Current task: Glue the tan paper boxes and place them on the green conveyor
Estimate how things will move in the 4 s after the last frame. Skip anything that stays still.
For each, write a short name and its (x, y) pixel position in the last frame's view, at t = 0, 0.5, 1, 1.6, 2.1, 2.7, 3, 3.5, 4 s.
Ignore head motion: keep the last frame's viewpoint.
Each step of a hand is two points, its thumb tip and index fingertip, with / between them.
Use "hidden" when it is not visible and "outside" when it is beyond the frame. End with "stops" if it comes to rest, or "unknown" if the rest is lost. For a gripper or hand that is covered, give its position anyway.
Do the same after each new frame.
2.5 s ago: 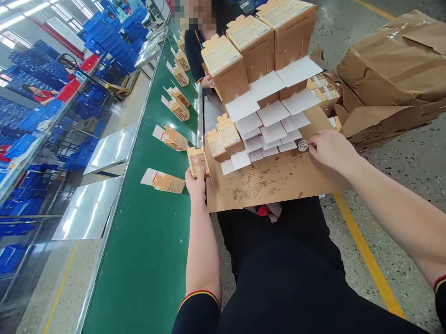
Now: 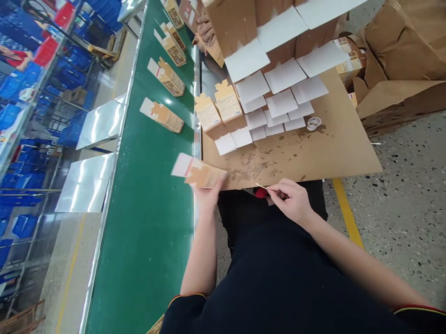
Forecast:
tan paper box with white flaps: (209, 117) (209, 117) (210, 116) (206, 164) (214, 163) (224, 169) (225, 167) (163, 181) (162, 172)
thin wooden glue swab: (262, 186) (276, 179) (295, 169) (258, 176) (263, 182) (269, 189) (265, 189) (281, 177) (320, 124)
right hand: (269, 188)/(267, 195) (283, 181)/(281, 186) (303, 173)/(299, 177) (267, 175)/(264, 180) (245, 183)/(247, 191) (275, 190)/(272, 196) (272, 190)/(269, 197) (289, 182)/(285, 186) (315, 122)/(324, 132)

